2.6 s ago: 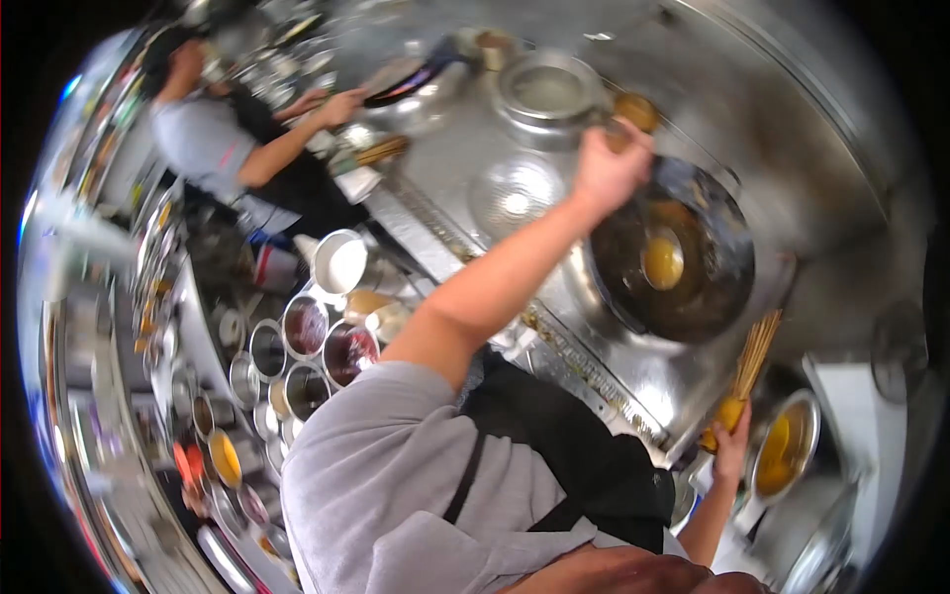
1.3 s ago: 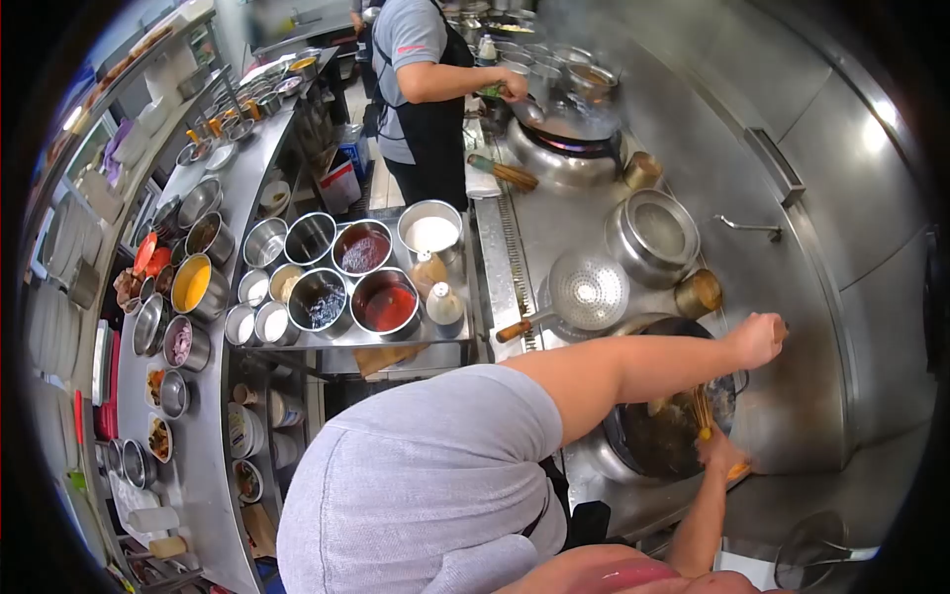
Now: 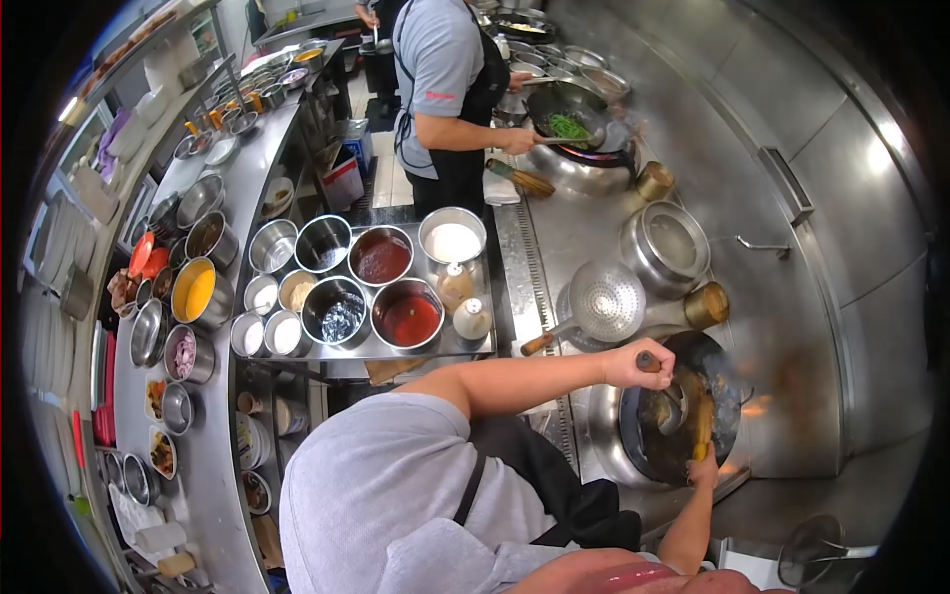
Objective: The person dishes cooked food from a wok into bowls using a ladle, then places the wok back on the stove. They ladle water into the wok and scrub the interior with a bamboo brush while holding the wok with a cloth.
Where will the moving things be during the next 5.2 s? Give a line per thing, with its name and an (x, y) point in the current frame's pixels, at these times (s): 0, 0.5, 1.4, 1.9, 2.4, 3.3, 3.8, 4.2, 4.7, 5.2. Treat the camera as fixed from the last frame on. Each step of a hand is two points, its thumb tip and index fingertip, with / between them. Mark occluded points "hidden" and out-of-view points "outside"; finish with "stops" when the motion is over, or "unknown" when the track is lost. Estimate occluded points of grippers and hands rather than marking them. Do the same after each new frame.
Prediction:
long-handled steel ladle: (671, 392) (642, 355) (782, 444) (602, 548) (600, 534) stops
bamboo brush with yellow handle: (702, 426) (688, 421) (687, 550) outside (678, 538) (672, 409) (669, 462) (662, 392) (659, 393) (678, 392)
white cloth: (549, 392) (549, 392) (549, 392) (549, 392) (549, 392) (604, 403) (647, 370) (653, 363) (654, 354) (657, 351)
left hand: (668, 386)/(652, 380) (621, 290)/(616, 303) (847, 438)/(854, 420) (545, 585)/outside (581, 417)/(597, 414) (617, 392)/(608, 403) (656, 373)/(637, 352) (649, 380)/(641, 351) (652, 369)/(648, 340) (659, 365)/(648, 339)
right hand: (687, 466)/(713, 440) (671, 461)/(694, 435) (645, 569)/(682, 571) outside (646, 558)/(675, 553) (683, 419)/(682, 412) (680, 471)/(683, 460) (662, 407)/(670, 399) (659, 413)/(669, 403) (673, 405)/(679, 407)

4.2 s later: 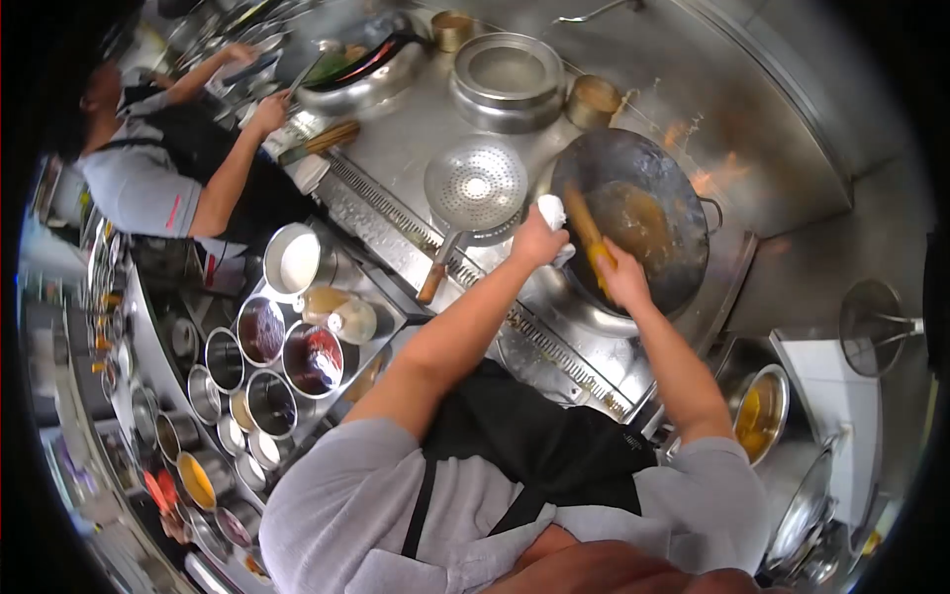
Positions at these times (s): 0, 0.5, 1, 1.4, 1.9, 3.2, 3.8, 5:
bamboo brush with yellow handle: (591, 241) (587, 245) (612, 222) (658, 191) (671, 239) (630, 281) (647, 299) hidden
left hand: (565, 240)/(536, 213) (558, 228)/(534, 198) (562, 220)/(531, 199) (561, 221)/(537, 197) (563, 219)/(536, 201) (568, 224)/(539, 204) (562, 226)/(536, 203) (565, 232)/(543, 205)
right hand: (601, 258)/(607, 240) (601, 269)/(607, 247) (616, 242)/(626, 236) (667, 221)/(675, 213) (688, 271)/(691, 253) (647, 305)/(648, 286) (668, 316)/(667, 300) (654, 290)/(656, 274)

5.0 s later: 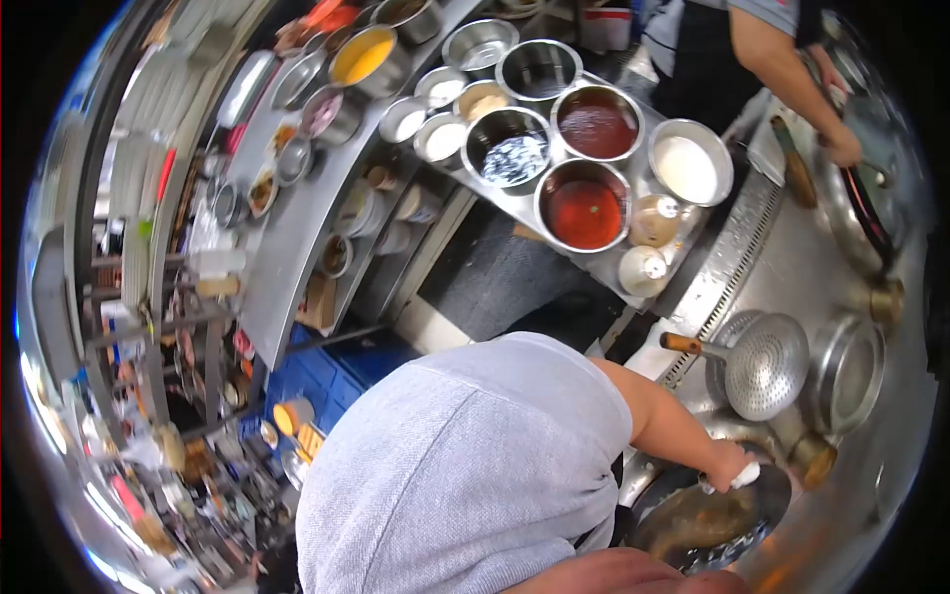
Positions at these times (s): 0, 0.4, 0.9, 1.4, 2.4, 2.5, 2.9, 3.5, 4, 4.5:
black wok: (708, 520) (712, 518) (720, 535) (720, 535) (727, 538) (728, 535) (726, 533) (727, 530) (725, 537) (721, 541)
bamboo brush with yellow handle: hidden (671, 530) (720, 519) (730, 537) (733, 510) (691, 519) (729, 523) (735, 515) (726, 539) (724, 510)
right hand: (652, 551)/(664, 548) (665, 542)/(676, 540) (701, 524)/(712, 527) (708, 540)/(717, 546) (711, 517)/(717, 524) (676, 532)/(690, 528) (707, 532)/(715, 536) (713, 522)/(720, 525) (704, 542)/(707, 547) (700, 521)/(709, 522)

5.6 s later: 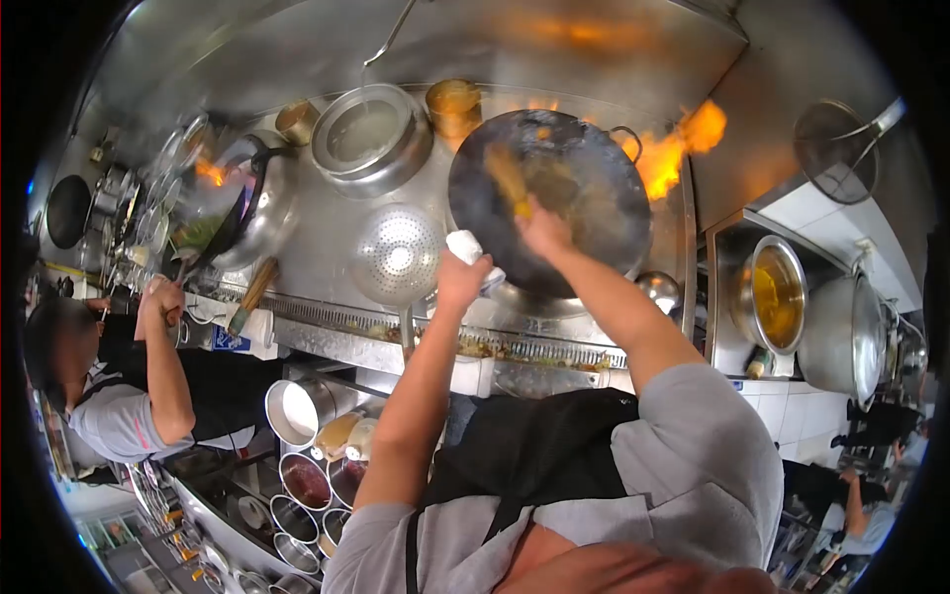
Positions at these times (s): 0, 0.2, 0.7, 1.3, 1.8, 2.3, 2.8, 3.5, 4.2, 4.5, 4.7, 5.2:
black wok: (549, 203) (550, 205) (550, 204) (542, 233) (570, 228) (544, 249) (548, 211) (559, 202) stops
long-handled steel ladle: (653, 319) (653, 319) (653, 319) (653, 319) (653, 319) (653, 319) (653, 319) (706, 376) (359, 142) (349, 161) (378, 154) (607, 270)
bamboo brush with yellow handle: (509, 181) (562, 265) (532, 234) (705, 334) (692, 303) (645, 294) (642, 371) (634, 355) stops
white cloth: (469, 252) (468, 256) (467, 255) (451, 290) (524, 300) (518, 326) (527, 298) (469, 372) (457, 374) stops
left hand: (485, 260)/(468, 248) (486, 260)/(457, 252) (488, 252)/(484, 256) (467, 292)/(464, 285) (533, 305)/(497, 281) (526, 329)/(502, 304) (537, 291)/(512, 292) (466, 376)/(445, 352) (376, 559)/(381, 556) outside outside (425, 375)/(422, 358)
right hand: (521, 219)/(533, 199) (588, 278)/(584, 263) (560, 258)/(562, 239) (711, 362)/(715, 348) (710, 333)/(706, 320) (669, 303)/(663, 294) (653, 399)/(653, 384) (679, 428)/(684, 429) (366, 176)/(367, 164) (358, 157)/(359, 161) (419, 151)/(414, 159) (640, 272)/(641, 271)

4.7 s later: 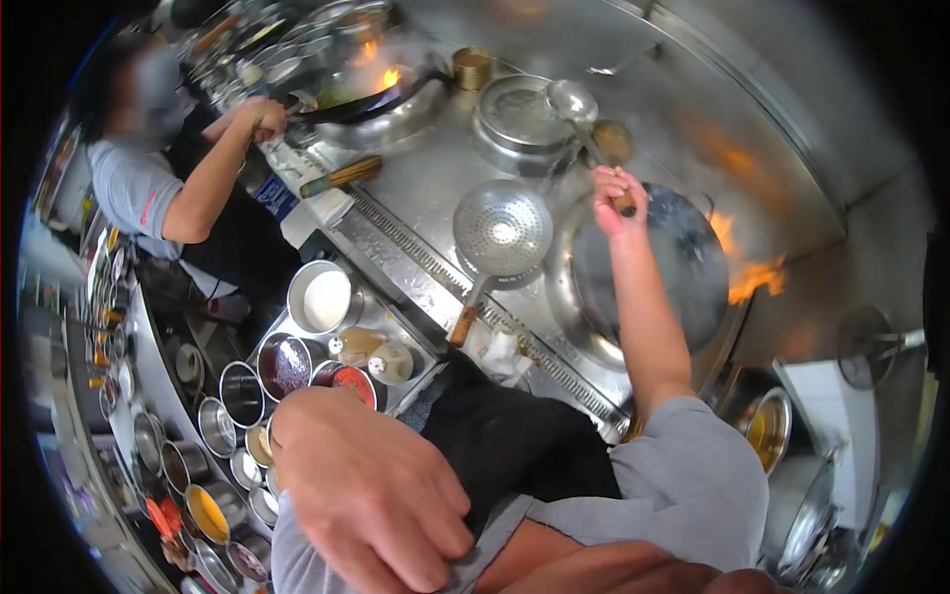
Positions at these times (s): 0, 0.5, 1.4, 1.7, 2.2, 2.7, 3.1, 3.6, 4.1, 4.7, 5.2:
long-handled steel ladle: (591, 146) (695, 320) (588, 151) (540, 134) (650, 228) (709, 355) (681, 434) (664, 428) stops
bamboo brush with yellow handle: (635, 428) (635, 428) (635, 428) (635, 428) (635, 428) (635, 428) (635, 428) (639, 419) (709, 329) (669, 337) (650, 323)
white cloth: (503, 356) (503, 356) (366, 303) (396, 340) (486, 313) (578, 369) (625, 347) (589, 273) (585, 272) (588, 271) (586, 256)
left hand: outside/(412, 585) (506, 334)/(506, 320) (360, 336)/(349, 253) (394, 341)/(409, 317) (492, 313)/(498, 288) (583, 339)/(586, 346) (632, 323)/(630, 333) (608, 270)/(592, 265) (606, 276)/(576, 255) (597, 281)/(572, 259) (594, 270)/(571, 249)
right hand: (623, 167)/(614, 170) (712, 348)/(711, 348) (592, 218)/(602, 179) (553, 139)/(548, 137) (672, 274)/(666, 250) (677, 434)/(699, 399) (624, 492)/(653, 472) (618, 443)/(640, 436) (713, 375)/(727, 336) (684, 357)/(681, 338) (665, 350)/(666, 328)

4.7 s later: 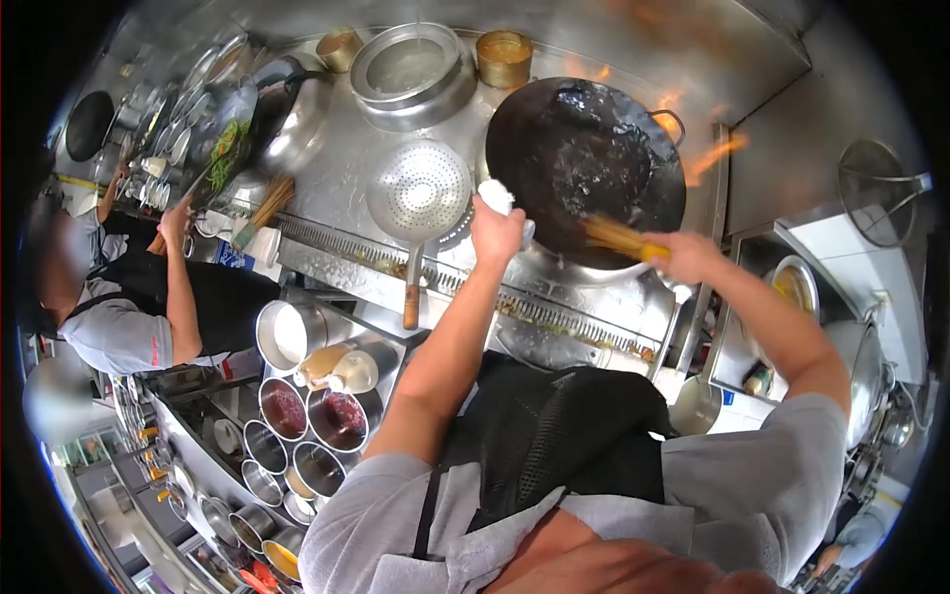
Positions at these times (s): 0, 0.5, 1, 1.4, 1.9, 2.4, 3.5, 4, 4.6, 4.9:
bamboo brush with yellow handle: (629, 241) (602, 232) (569, 206) (562, 135) (621, 160) (647, 190) (550, 156) (573, 145) (578, 151) (643, 231)
white cloth: (500, 203) (490, 189) (489, 185) (492, 188) (492, 187) (496, 191) (503, 204) (498, 203) stops
left hand: (516, 210)/(482, 197) (506, 200)/(475, 188) (504, 199)/(473, 187) (505, 203)/(474, 188) (510, 212)/(486, 196) (513, 214)/(488, 196) (523, 220)/(487, 203) (513, 213)/(491, 198) (511, 217)/(502, 212) (506, 204)/(496, 193)
right hand: (653, 259)/(646, 236) (629, 258)/(624, 231) (590, 235)/(591, 208) (561, 164)/(573, 147) (570, 184)/(571, 166) (655, 198)/(654, 183) (557, 173)/(558, 158) (579, 174)/(592, 154) (583, 184)/(597, 166) (664, 254)/(660, 227)

